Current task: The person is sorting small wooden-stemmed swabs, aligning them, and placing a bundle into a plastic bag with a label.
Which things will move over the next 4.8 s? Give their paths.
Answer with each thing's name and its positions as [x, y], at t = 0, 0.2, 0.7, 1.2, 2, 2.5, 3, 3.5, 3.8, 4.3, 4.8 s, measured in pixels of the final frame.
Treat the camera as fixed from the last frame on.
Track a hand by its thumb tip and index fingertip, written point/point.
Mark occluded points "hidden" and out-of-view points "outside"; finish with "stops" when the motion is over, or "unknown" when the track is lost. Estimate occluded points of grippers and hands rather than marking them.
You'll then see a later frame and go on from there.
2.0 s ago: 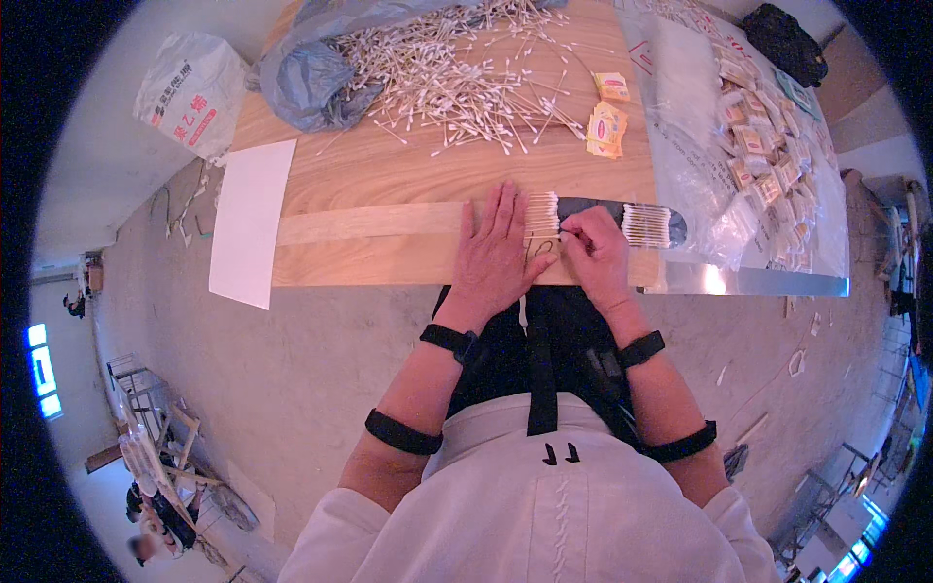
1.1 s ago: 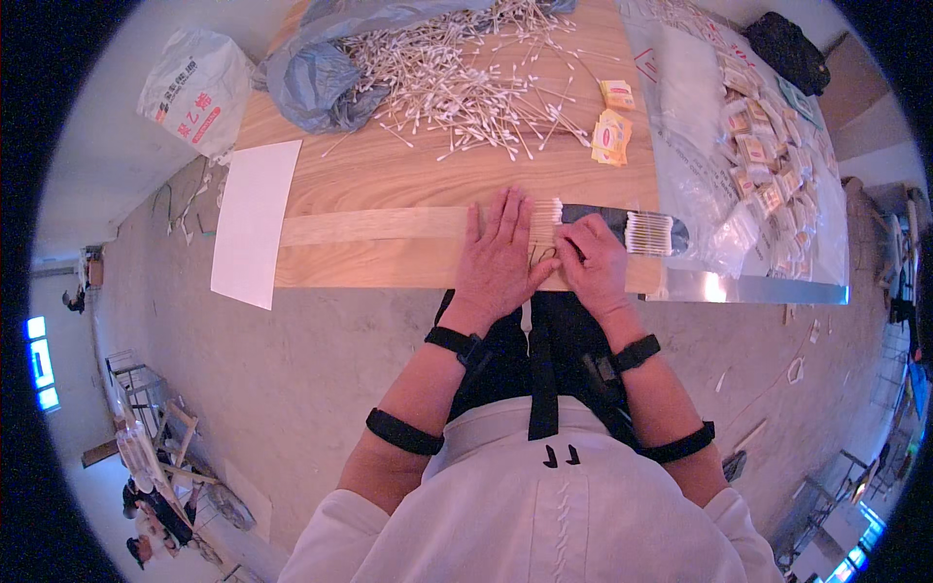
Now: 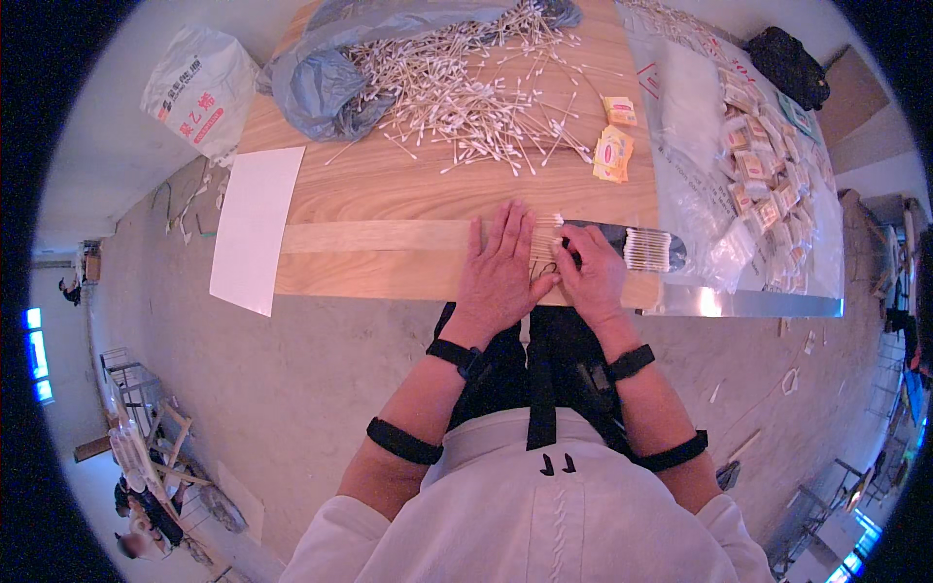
second row of wooden cotton swabs: [539, 239] [538, 240] [539, 239] [532, 242] [533, 236] [537, 234] [541, 241] [541, 243] [541, 241] [543, 250] [560, 243]
left hand: [556, 273]/[527, 212] [555, 275]/[526, 213] [555, 275]/[526, 213] [553, 277]/[526, 214] [556, 275]/[529, 214] [550, 277]/[528, 217] [556, 277]/[530, 215] [523, 235]/[503, 192] [533, 249]/[516, 200] [542, 279]/[527, 224] [544, 292]/[540, 232]
right hand: [558, 248]/[562, 231] [558, 246]/[562, 226] [557, 251]/[560, 229] [550, 212]/[559, 206] [554, 176]/[567, 182] [544, 154]/[562, 161] [551, 212]/[548, 206] [571, 224]/[572, 203] [560, 247]/[564, 210] [542, 285]/[552, 231] [630, 272]/[656, 232]

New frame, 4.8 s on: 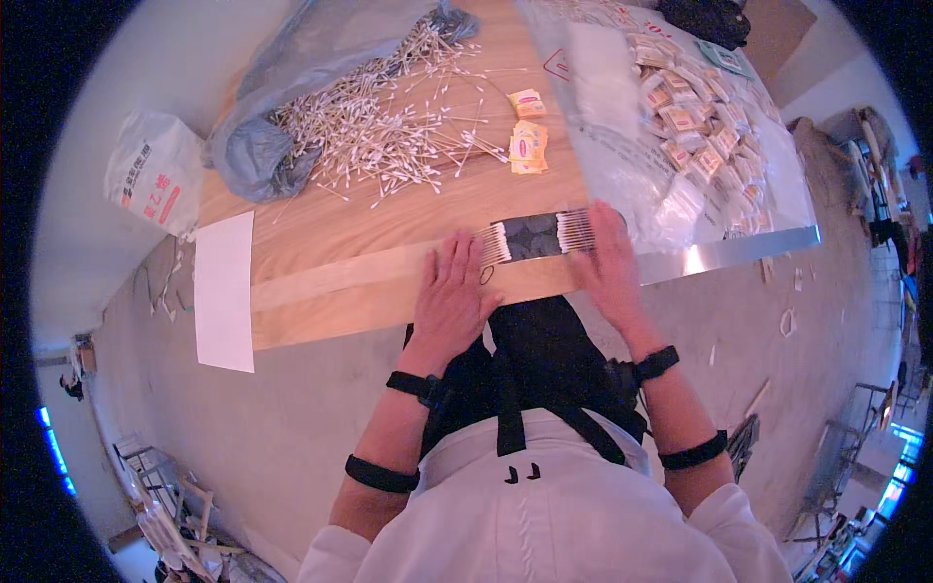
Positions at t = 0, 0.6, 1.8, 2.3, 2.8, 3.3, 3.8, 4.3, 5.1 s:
second row of wooden cotton swabs: [487, 245] [505, 237] stops
yellow paper label with pink logo: [522, 147] [522, 145] [504, 153] [562, 225] [575, 229] [577, 227] [577, 226] [584, 230] [582, 232]
left hand: [497, 296]/[478, 239] [514, 165]/[506, 138] [498, 138]/[490, 139] [539, 210]/[528, 213] [555, 218]/[546, 220] [554, 216]/[544, 217] [548, 212]/[540, 216] [558, 217]/[548, 219] [557, 221]/[552, 220]
right hand: [575, 256]/[591, 211] [591, 250]/[589, 241] [621, 259]/[620, 249] [577, 247]/[584, 207] [576, 247]/[579, 208] [576, 246]/[580, 211] [575, 247]/[578, 210] [576, 248]/[578, 210] [603, 214]/[598, 219]

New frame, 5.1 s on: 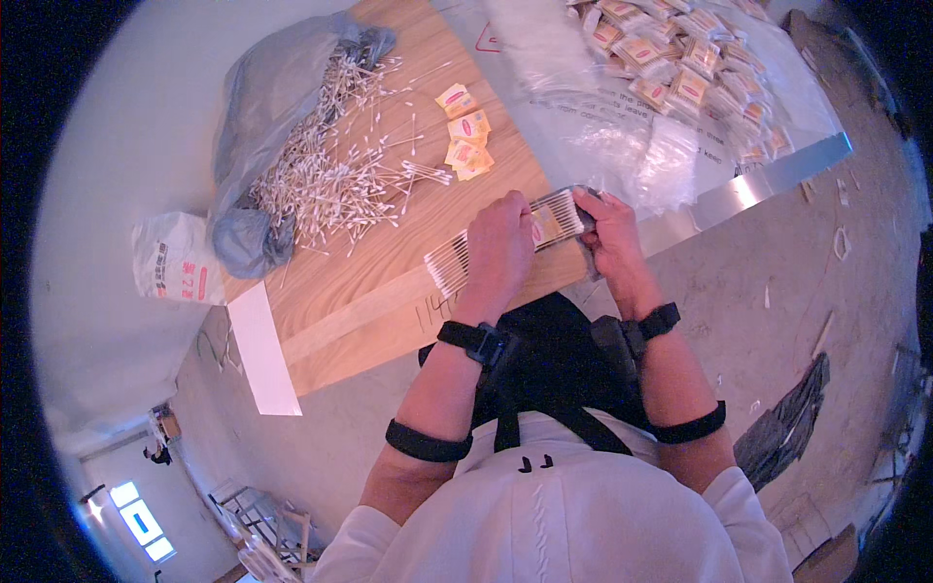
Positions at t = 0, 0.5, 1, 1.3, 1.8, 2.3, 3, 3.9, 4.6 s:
second row of wooden cotton swabs: [450, 264] [450, 264] [458, 262] [454, 266] [457, 266] [481, 249] [503, 237] [543, 221] [548, 221]
left hand: [526, 214]/[521, 214] [539, 207]/[527, 198] [477, 288]/[442, 244] [482, 286]/[447, 247] [491, 290]/[450, 249] [512, 288]/[473, 237] [515, 238]/[479, 202] [512, 215]/[490, 188] [430, 258]/[403, 233]
right hand: [576, 190]/[574, 196] [577, 191]/[577, 199] [552, 235]/[558, 197] [490, 270]/[468, 240] [491, 283]/[472, 244] [555, 240]/[551, 188] [602, 186]/[600, 172] [591, 192]/[592, 181] [428, 180]/[444, 152]

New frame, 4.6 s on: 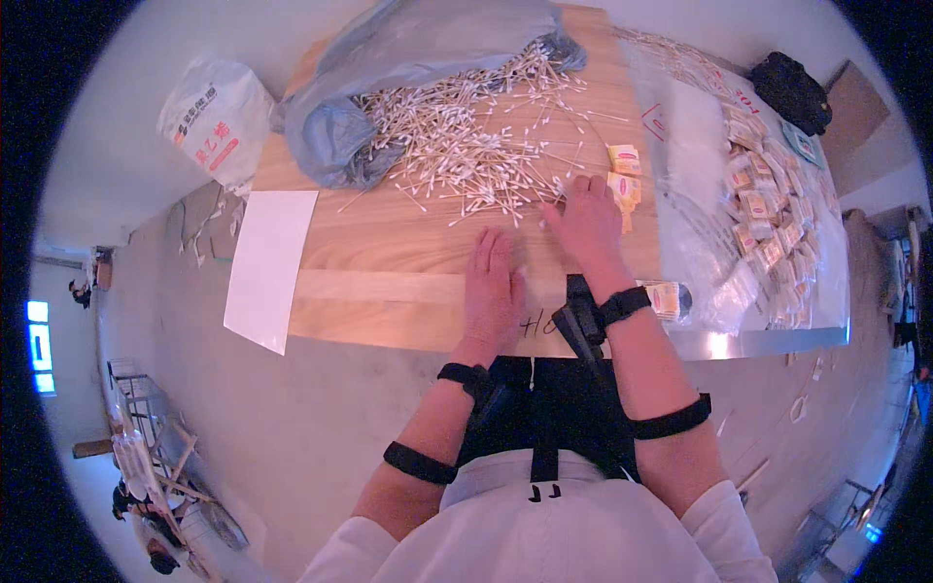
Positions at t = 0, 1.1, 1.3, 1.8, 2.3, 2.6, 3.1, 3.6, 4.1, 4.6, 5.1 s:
third row of wooden cotton swabs: [554, 194] [549, 267] [545, 271] [544, 281] [543, 281] [543, 283] [539, 287] stops
left hand: [514, 273]/[504, 236] [558, 305]/[526, 246] [556, 314]/[527, 255] [550, 321]/[530, 266] [551, 321]/[530, 268] [551, 321]/[528, 268] [548, 322]/[525, 267] [545, 322]/[525, 264] [545, 323]/[526, 268] [545, 323]/[526, 276] [540, 326]/[527, 278]
right hand: [554, 204]/[579, 190] [567, 283]/[569, 267] [564, 291]/[565, 274] [557, 296]/[557, 277] [552, 295]/[559, 289] [554, 299]/[563, 291] [556, 305]/[562, 298] [555, 309]/[560, 298] [553, 310]/[561, 299] [554, 306]/[561, 298] [545, 206]/[564, 199]

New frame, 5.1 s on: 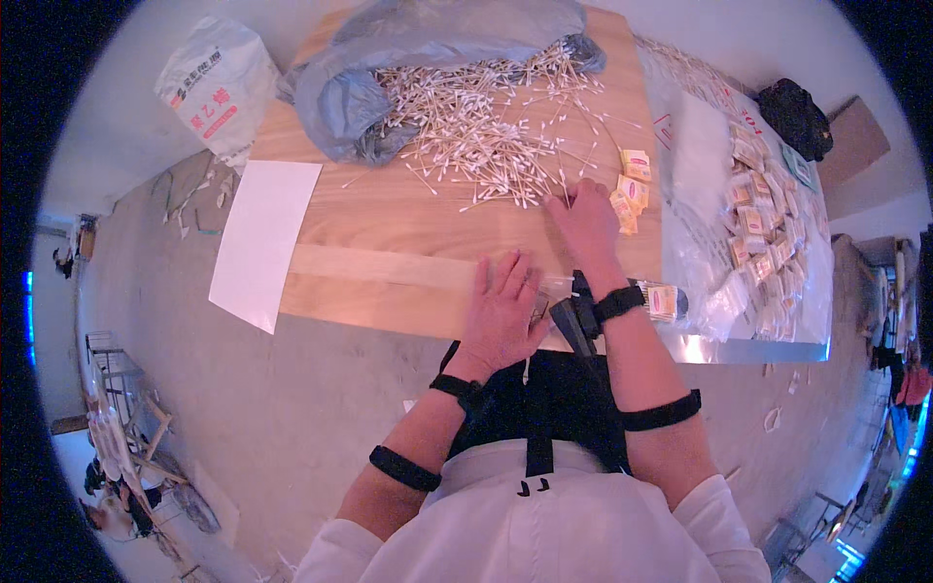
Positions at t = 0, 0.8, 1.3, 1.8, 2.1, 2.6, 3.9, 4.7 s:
right hand: [556, 200]/[575, 196] [562, 253]/[570, 252] [555, 189]/[567, 186] [545, 191]/[560, 183] [552, 190]/[560, 190] [560, 246]/[570, 249] [539, 239]/[543, 237] [540, 239]/[546, 238]

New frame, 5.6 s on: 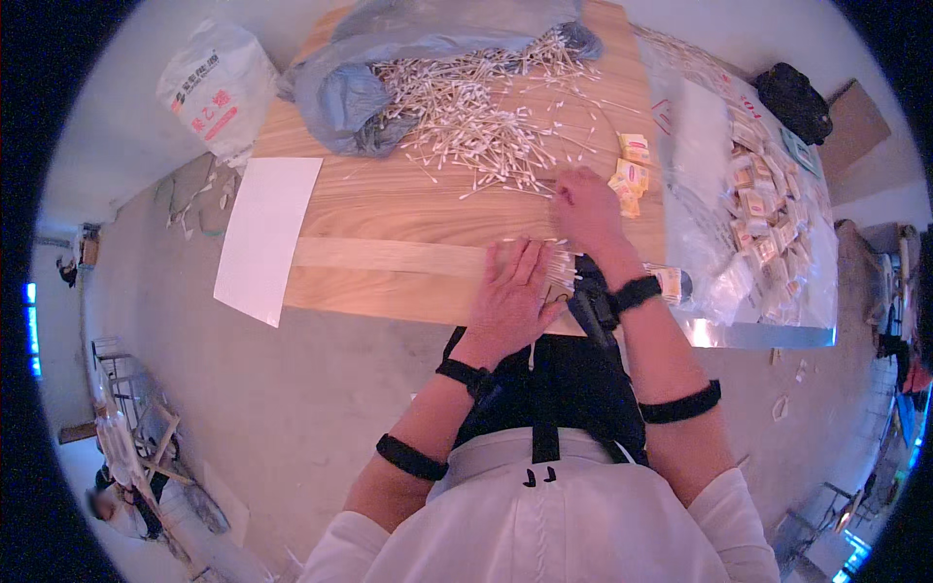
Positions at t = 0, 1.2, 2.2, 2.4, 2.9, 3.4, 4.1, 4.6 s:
third row of wooden cotton swabs: [555, 267] [548, 253] [549, 267] [558, 268] [554, 278] [555, 278] [618, 277] [614, 277]
left hand: [555, 304]/[540, 249] [562, 274]/[539, 220] [551, 261]/[524, 217] [532, 241]/[524, 212] [559, 298]/[551, 247] [560, 314]/[550, 257] [622, 323]/[623, 267] [606, 259]/[591, 229]
right hand: [553, 196]/[555, 192] [597, 273]/[599, 264] [607, 258]/[600, 238] [592, 249]/[586, 228] [569, 291]/[565, 252] [554, 307]/[567, 254] [630, 300]/[653, 259] [668, 262]/[649, 256]

